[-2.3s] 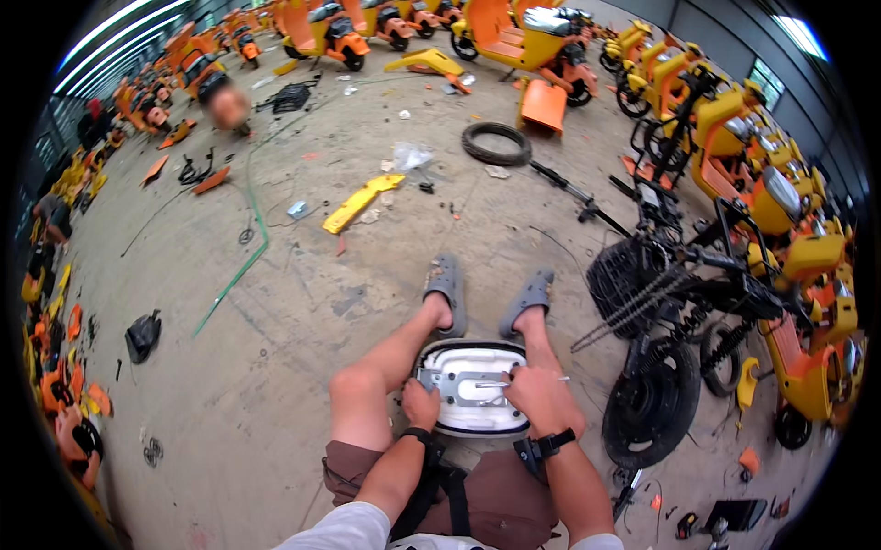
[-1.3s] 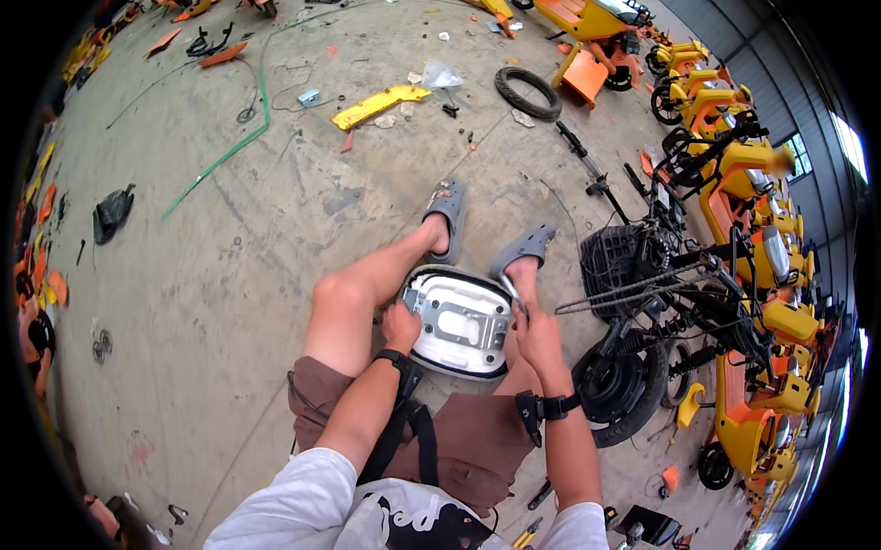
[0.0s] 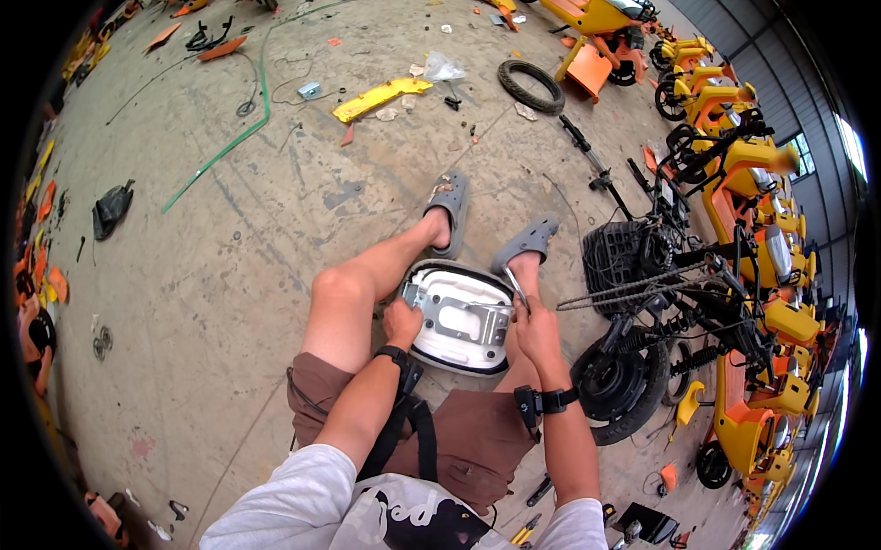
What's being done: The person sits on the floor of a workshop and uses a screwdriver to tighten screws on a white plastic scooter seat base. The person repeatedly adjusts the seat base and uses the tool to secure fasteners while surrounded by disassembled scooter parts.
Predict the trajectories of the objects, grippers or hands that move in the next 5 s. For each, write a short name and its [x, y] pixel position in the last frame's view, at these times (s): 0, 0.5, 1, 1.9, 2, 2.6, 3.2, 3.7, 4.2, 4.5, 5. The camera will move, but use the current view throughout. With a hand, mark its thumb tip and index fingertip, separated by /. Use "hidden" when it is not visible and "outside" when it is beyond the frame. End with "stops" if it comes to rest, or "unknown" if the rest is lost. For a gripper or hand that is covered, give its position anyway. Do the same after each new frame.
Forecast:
metal T-handle socket wrench: [515, 300] [507, 297] [507, 285] [520, 285] [522, 279] [523, 277] [512, 287] [526, 289] [515, 287] [508, 286] [496, 285]
left hand: [415, 308]/[407, 307] [414, 308]/[407, 309] [416, 315]/[410, 313] [526, 298]/[524, 281] [530, 296]/[519, 283] [502, 300]/[513, 269] [500, 291]/[512, 264] [511, 298]/[522, 283] [513, 305]/[510, 303] [512, 292]/[504, 291] [432, 275]/[431, 263]
right hand: [518, 304]/[522, 291] [515, 296]/[519, 294] [512, 276]/[508, 284] [510, 289]/[498, 277] [509, 296]/[502, 285] [526, 300]/[551, 286] [510, 292]/[525, 257] [517, 300]/[537, 273] [516, 308]/[524, 292] [510, 302]/[520, 291] [503, 294]/[510, 293]

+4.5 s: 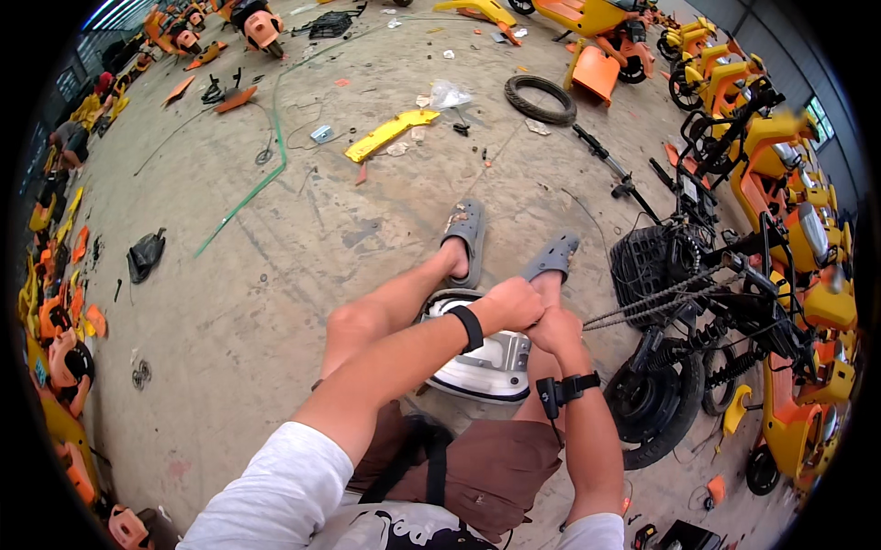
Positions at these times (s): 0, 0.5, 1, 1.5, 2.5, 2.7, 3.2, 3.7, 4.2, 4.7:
metal T-handle socket wrench: [523, 311] [512, 311] [528, 293] [518, 266] [522, 262] [525, 265] [522, 292] [506, 288] [507, 278] [516, 288]
left hand: [527, 317]/[519, 317] [444, 306]/[443, 294] [448, 296]/[453, 292] [483, 517]/[516, 506] [508, 479]/[541, 474] [504, 487]/[538, 481] [440, 479]/[465, 479] [473, 361]/[484, 358] [484, 253]/[481, 253] [530, 283]/[526, 287]
right hand: [527, 327]/[539, 314] [519, 320]/[527, 318] [532, 302]/[536, 301] [520, 288]/[522, 285] [530, 288]/[531, 286] [524, 282]/[525, 279] [526, 302]/[523, 302] [509, 299]/[506, 299] [516, 294]/[512, 295] [504, 313]/[503, 318]

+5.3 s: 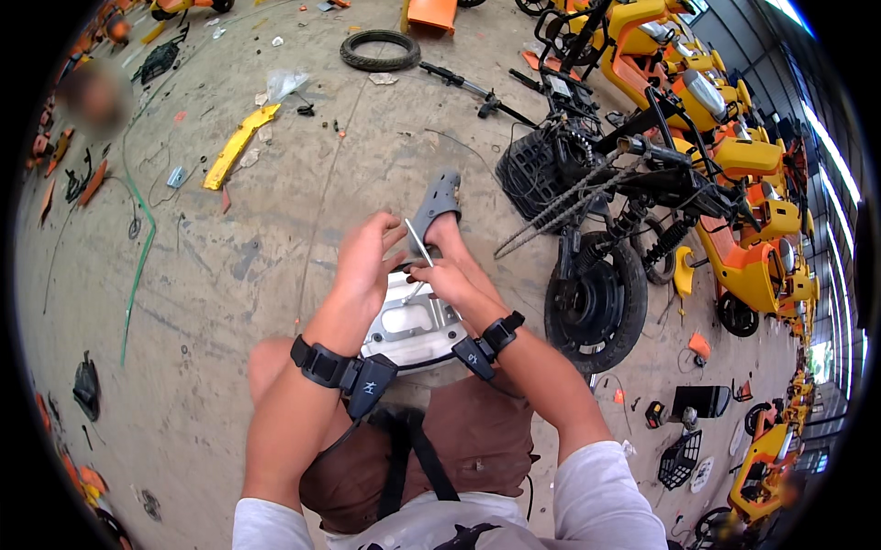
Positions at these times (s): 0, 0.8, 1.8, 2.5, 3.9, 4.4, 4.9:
metal T-handle socket wrench: [427, 261] [476, 256] [475, 273] [459, 253] stops
left hand: [393, 218]/[394, 214] [363, 209]/[374, 195] [378, 202]/[396, 191] [386, 207]/[404, 197] [407, 221]/[423, 211] [360, 322]/[334, 315] [356, 356]/[338, 360]
right hand: [411, 269]/[407, 272] [467, 242]/[458, 244] [467, 263]/[467, 264] [448, 247]/[451, 251] [452, 251]/[446, 261] [449, 254]/[451, 260] [450, 249]/[451, 253]

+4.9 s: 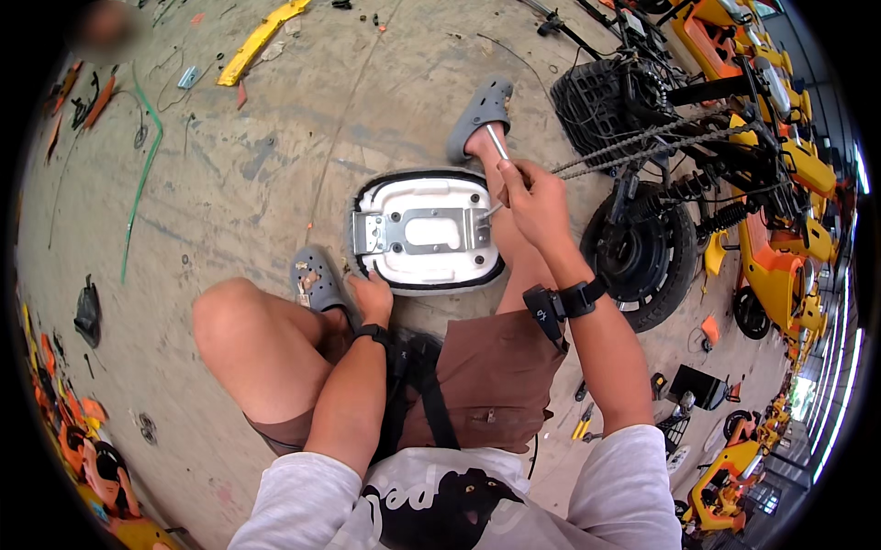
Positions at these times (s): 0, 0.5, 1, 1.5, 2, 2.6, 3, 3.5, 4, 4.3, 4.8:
metal T-handle socket wrench: [507, 176] [502, 168] [507, 178] [527, 192] [524, 239] [525, 237] [504, 214] [502, 224] [513, 220] [512, 217] [515, 209]
left hand: [371, 270]/[350, 273] [370, 269]/[349, 273] [386, 273]/[353, 276] [385, 272]/[357, 274] [393, 276]/[369, 279] [392, 277]/[371, 279] [389, 279]/[362, 279] [386, 278]/[361, 280] [385, 277]/[358, 280] [384, 278]/[357, 281] [383, 275]/[351, 276]
right hand: [503, 164]/[501, 168] [502, 159]/[505, 164] [501, 161]/[500, 169] [525, 187]/[510, 185] [528, 221]/[517, 220] [520, 227]/[519, 228] [498, 212]/[506, 205] [497, 228]/[502, 216] [507, 217]/[515, 210] [508, 215]/[516, 210] [512, 202]/[520, 201]

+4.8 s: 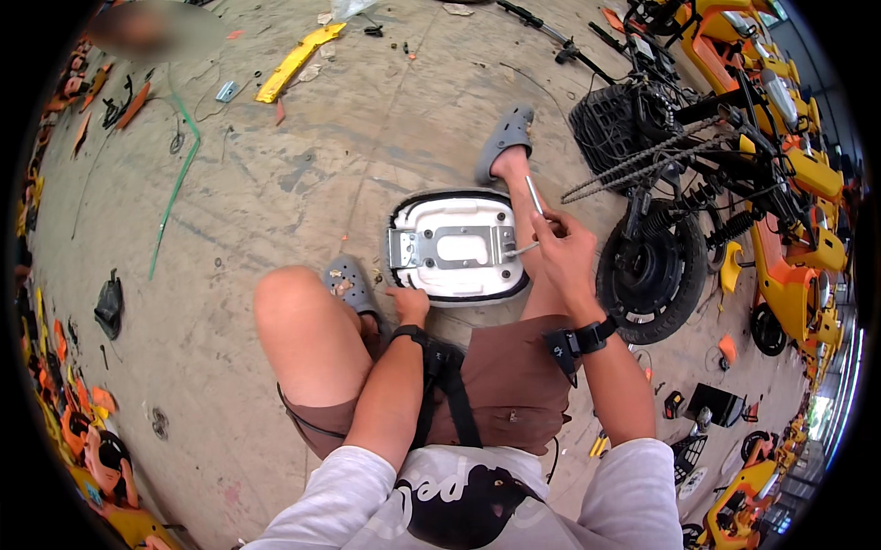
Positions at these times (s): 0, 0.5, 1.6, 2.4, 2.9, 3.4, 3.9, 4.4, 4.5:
metal T-handle socket wrench: [540, 223] [558, 227] [574, 250] [544, 250] [554, 242] stops
right hand: [538, 216]/[544, 216] [561, 202]/[573, 196] [594, 235]/[623, 228] [541, 261]/[567, 251] [546, 249]/[567, 264] [544, 246]/[570, 268] [542, 244]/[566, 271] [546, 244]/[565, 266] [548, 244]/[567, 260]

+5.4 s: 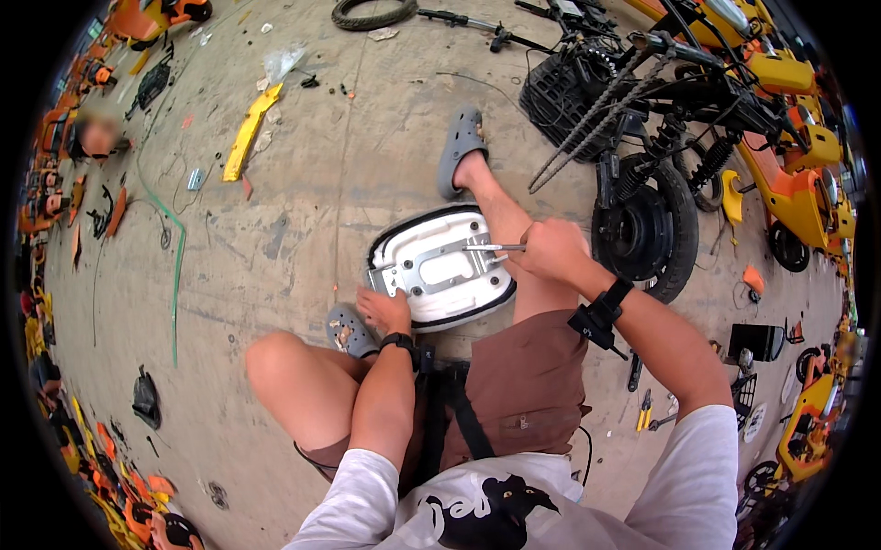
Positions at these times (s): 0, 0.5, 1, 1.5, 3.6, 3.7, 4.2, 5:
metal T-handle socket wrench: [509, 249] [503, 243] [502, 243] [500, 242] [476, 264] [476, 264] [472, 273] [478, 274]
left hand: [400, 292]/[359, 286] [398, 291]/[353, 282] [399, 285]/[357, 277] [386, 285]/[360, 297] [389, 284]/[376, 294] [390, 283]/[376, 293] [393, 282]/[377, 292] [368, 201]/[378, 222]
right hand: [518, 253]/[536, 251] [510, 250]/[529, 247] [512, 250]/[529, 245] [513, 249]/[529, 245] [488, 250]/[482, 264] [489, 251]/[482, 264] [483, 257]/[480, 271] [478, 259]/[474, 274]

